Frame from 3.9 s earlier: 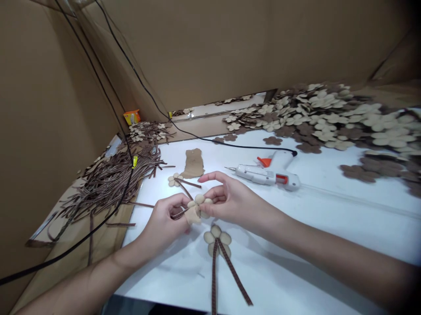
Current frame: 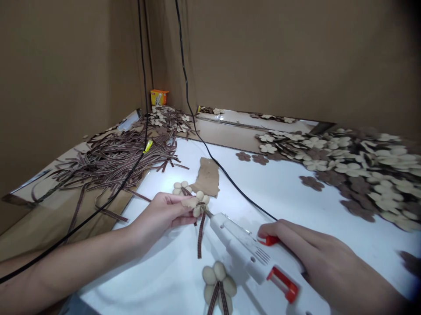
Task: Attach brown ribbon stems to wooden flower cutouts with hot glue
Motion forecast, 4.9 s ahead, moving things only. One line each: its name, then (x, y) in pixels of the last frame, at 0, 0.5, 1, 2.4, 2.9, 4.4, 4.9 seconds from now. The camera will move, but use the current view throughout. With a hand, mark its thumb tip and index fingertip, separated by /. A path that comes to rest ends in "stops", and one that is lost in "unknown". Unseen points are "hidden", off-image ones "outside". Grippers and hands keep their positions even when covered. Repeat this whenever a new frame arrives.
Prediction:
white hot glue gun: (259, 257) (264, 257) (263, 260) (300, 211) (290, 208) stops
beige flower cutout with brown ribbon stems: (201, 204) (201, 204) (201, 205) (193, 189) (197, 195) (201, 217) (201, 217)
left hand: (201, 205)/(207, 209) (201, 204)/(207, 208) (201, 203)/(208, 208) (187, 186)/(190, 192) (199, 208)/(201, 205) (203, 212)/(202, 205) (208, 216)/(203, 203)
right hand: (287, 245)/(258, 239) (291, 253)/(260, 241) (290, 251)/(261, 242) (328, 220)/(303, 201) (319, 219)/(297, 187) (229, 235)/(229, 257) (224, 233)/(224, 256)

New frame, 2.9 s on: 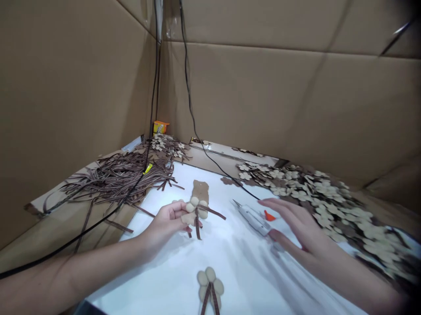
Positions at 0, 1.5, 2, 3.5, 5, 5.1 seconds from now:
beige flower cutout with brown ribbon stems: (196, 207) (198, 226) (198, 226) (199, 224) (200, 228) (201, 227)
left hand: (199, 216)/(198, 215) (199, 222)/(198, 217) (203, 225)/(198, 216) (203, 227)/(198, 213) stops
right hand: (274, 227)/(261, 204) (218, 239)/(218, 258) (215, 239)/(215, 258) (208, 247)/(204, 259) (207, 255)/(205, 266) (205, 254)/(203, 260)

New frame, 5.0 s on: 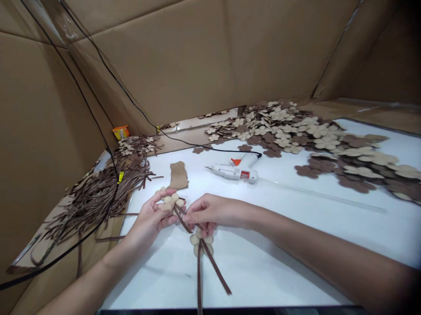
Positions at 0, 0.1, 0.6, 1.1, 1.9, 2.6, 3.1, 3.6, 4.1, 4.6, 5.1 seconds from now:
beige flower cutout with brown ribbon stems: (174, 204) (174, 203) (175, 200) (174, 202) (174, 203) (180, 209) (181, 225) (184, 230) (184, 216) (178, 203) (178, 208)
left hand: (177, 202)/(175, 192) (176, 200)/(174, 192) (173, 198)/(175, 190) (177, 207)/(178, 205) (178, 208)/(176, 207) (181, 214)/(181, 205) (176, 231)/(177, 221) (175, 233)/(183, 231) (178, 221)/(181, 214) (178, 205)/(180, 206) (179, 206)/(177, 211)
right hand: (181, 222)/(189, 231) (179, 222)/(187, 227) (181, 207)/(190, 218) (185, 210)/(191, 217) (185, 211)/(195, 218) (189, 212)/(191, 213) (193, 215)/(191, 217) (194, 215)/(191, 215) (194, 212)/(198, 213) (190, 212)/(192, 217) (188, 216)/(192, 223)

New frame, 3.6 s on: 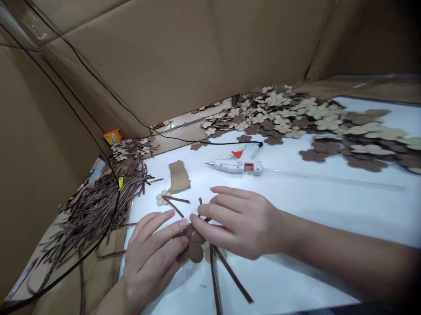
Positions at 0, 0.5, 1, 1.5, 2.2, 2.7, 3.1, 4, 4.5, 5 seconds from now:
beige flower cutout with brown ribbon stems: (193, 240) (189, 222) (182, 208) (183, 213) (171, 208) (170, 208) (180, 214) (184, 222) (180, 221) (181, 217)
left hand: (183, 243)/(191, 242) (184, 229)/(186, 221) (182, 211)/(184, 210) (184, 211)/(182, 216) (175, 204)/(175, 211) (177, 206)/(174, 213) (184, 211)/(179, 219) (191, 222)/(185, 232) (184, 218)/(182, 234) (182, 216)/(181, 229)
right hand: (201, 222)/(198, 221) (200, 217)/(205, 217) (196, 216)/(199, 222) (195, 221)/(199, 227) (193, 213)/(195, 224) (200, 193)/(199, 201) (187, 227)/(193, 234) (196, 227)/(202, 238) (197, 227)/(202, 238) (201, 227)/(201, 236)

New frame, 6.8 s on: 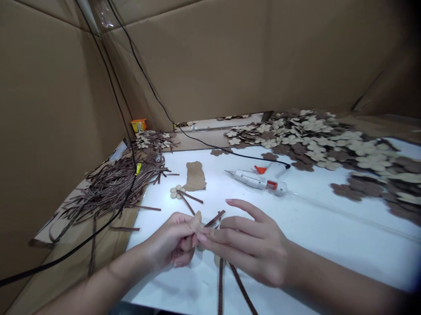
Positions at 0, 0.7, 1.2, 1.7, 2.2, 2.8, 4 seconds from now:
beige flower cutout with brown ribbon stems: (199, 233) (200, 256) (200, 256) (200, 256) (200, 256) (200, 256) (227, 242)
beige flower cutout with brown ribbon stems: (222, 259) (222, 259) (222, 259) (222, 259) (222, 259) (222, 259) (220, 248)
left hand: (204, 215)/(191, 241) (211, 234)/outside (212, 245)/(182, 307) (195, 210)/(197, 238) (185, 201)/(195, 208) (169, 214)/(154, 217) (171, 216)/(160, 215)
right hand: (217, 242)/(204, 240) (221, 273)/(208, 277) (225, 267)/(210, 261) (229, 256)/(216, 262) (227, 254)/(216, 261) (226, 224)/(221, 235) (217, 220)/(229, 238)

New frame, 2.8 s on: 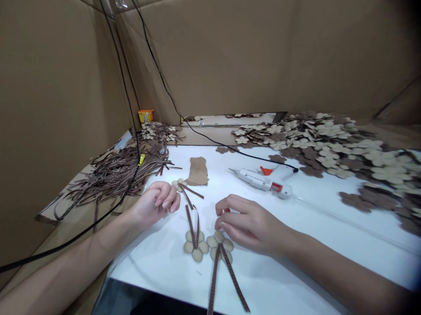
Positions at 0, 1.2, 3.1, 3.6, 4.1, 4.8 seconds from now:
beige flower cutout with brown ribbon stems: (196, 247) (226, 237) hidden hidden hidden hidden
left hand: (169, 205)/(154, 205) (171, 207)/(160, 205) (171, 207)/(172, 205) (172, 209)/(174, 208) (174, 206)/(175, 207) unknown
right hand: (225, 219)/(220, 230) (217, 215)/(227, 233) (226, 85)/(226, 89) (335, 170)/(331, 167) (305, 165)/(304, 158) (307, 131)/(297, 140)

